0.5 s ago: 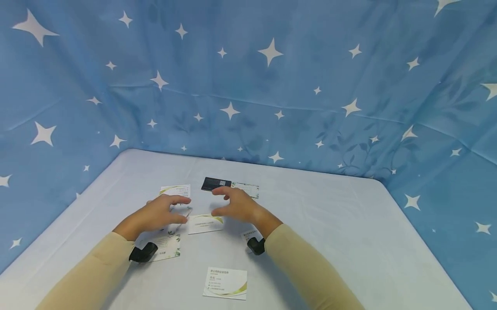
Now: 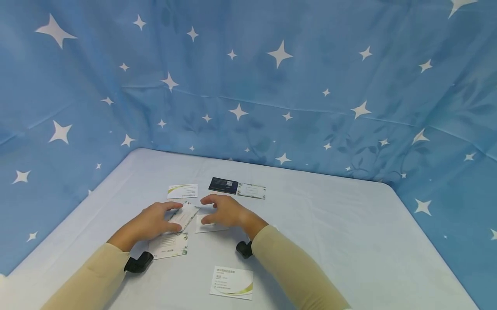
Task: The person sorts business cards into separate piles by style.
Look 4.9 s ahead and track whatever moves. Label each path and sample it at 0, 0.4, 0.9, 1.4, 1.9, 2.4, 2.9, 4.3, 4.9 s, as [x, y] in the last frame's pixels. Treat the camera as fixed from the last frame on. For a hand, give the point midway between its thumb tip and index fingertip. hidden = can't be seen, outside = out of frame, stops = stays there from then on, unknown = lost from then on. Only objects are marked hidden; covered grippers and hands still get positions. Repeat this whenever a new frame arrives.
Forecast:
white business card with green leaf border: [183, 217] [184, 216] [188, 215] [191, 214] [187, 214] [191, 213] [207, 207] [251, 190] [254, 189]
left hand: [186, 218] [188, 223] [192, 220] [193, 216] [186, 216] [189, 215] [203, 206] [243, 188] [248, 187]
right hand: [203, 211] [200, 215] [204, 216] [204, 217] [206, 214] [207, 211] [220, 206] [264, 191] [267, 189]

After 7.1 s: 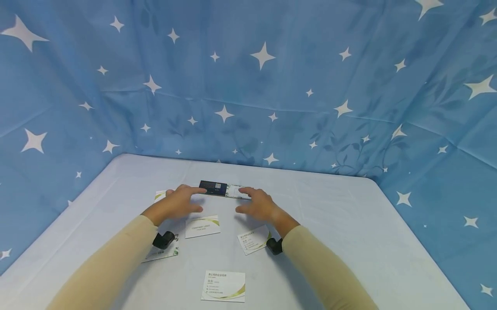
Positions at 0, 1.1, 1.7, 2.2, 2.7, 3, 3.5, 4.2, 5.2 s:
white business card with green leaf border: [165, 250] [165, 250] [163, 241] [164, 240] [165, 233] [180, 223] [202, 210] [231, 196] [242, 191]
left hand: [208, 200] [170, 229] [167, 239] [165, 242] [166, 234] [174, 225] [194, 208] [224, 192] [237, 190]
right hand: [240, 199] [175, 255] [180, 241] [181, 240] [184, 230] [199, 220] [221, 209] [248, 196] [255, 192]

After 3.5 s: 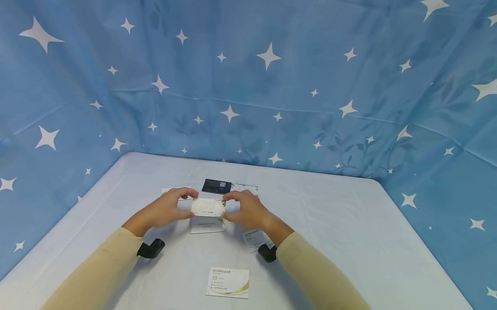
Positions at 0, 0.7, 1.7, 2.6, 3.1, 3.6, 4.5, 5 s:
white business card with green leaf border: [208, 207] [235, 194] [246, 190] stops
white business card with gold curve: [256, 239] [256, 239] [256, 239] [256, 239] [256, 239] [256, 239] [262, 233] [270, 214]
left hand: [199, 205] [229, 191] [241, 189] [240, 189] [243, 192] [249, 227] [254, 237] [262, 215]
right hand: [226, 207] [252, 194] [259, 192] [261, 192] [264, 196] [271, 233] [273, 234] [282, 216]

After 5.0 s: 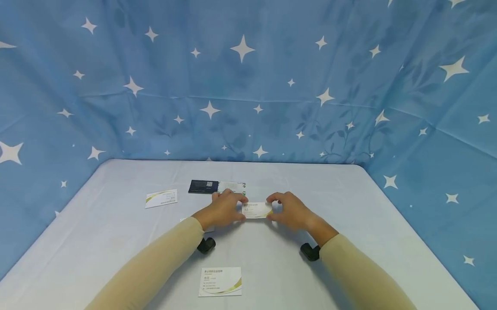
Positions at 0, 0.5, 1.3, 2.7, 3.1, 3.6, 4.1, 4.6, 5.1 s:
white business card with gold curve: [256, 210] [261, 191] stops
white business card with gold curve: [221, 282] [221, 282] [221, 282] [221, 282] [221, 282] [223, 276] [221, 275] [221, 270] [223, 268]
left hand: [250, 211] [256, 191] [255, 187] [224, 252] [216, 272] [218, 270] stops
right hand: [270, 211] [274, 191] [272, 188] [246, 243] [239, 266] [238, 273] stops

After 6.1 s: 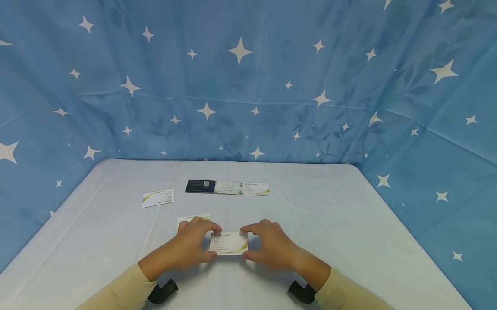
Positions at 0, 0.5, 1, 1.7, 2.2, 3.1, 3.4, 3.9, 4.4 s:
white business card with gold curve: [228, 243] [247, 204] [255, 189] stops
left hand: [222, 244] [242, 206] [252, 190] [253, 186] [253, 187] [244, 186] [226, 193] [196, 216] [190, 226]
right hand: [245, 243] [263, 206] [269, 190] [269, 188] [269, 188] [257, 190] [241, 200] [216, 211] [207, 221]

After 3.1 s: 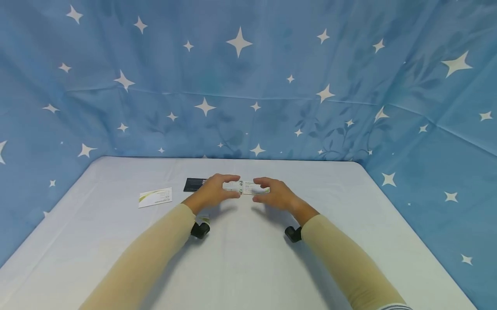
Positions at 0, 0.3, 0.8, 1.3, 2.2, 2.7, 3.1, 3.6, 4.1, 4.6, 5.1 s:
white business card with gold curve: [204, 220] [204, 220] [204, 220] [185, 227] [211, 212] [241, 197] [255, 187] stops
left hand: [244, 186] [225, 193] [194, 217] [188, 227] [208, 210] [235, 197] [251, 188] [252, 186] [252, 186] [248, 185] [219, 188]
right hand: [257, 190] [241, 200] [215, 212] [206, 222] [231, 208] [257, 197] [271, 187] [271, 187] [271, 187] [272, 187] [248, 189]

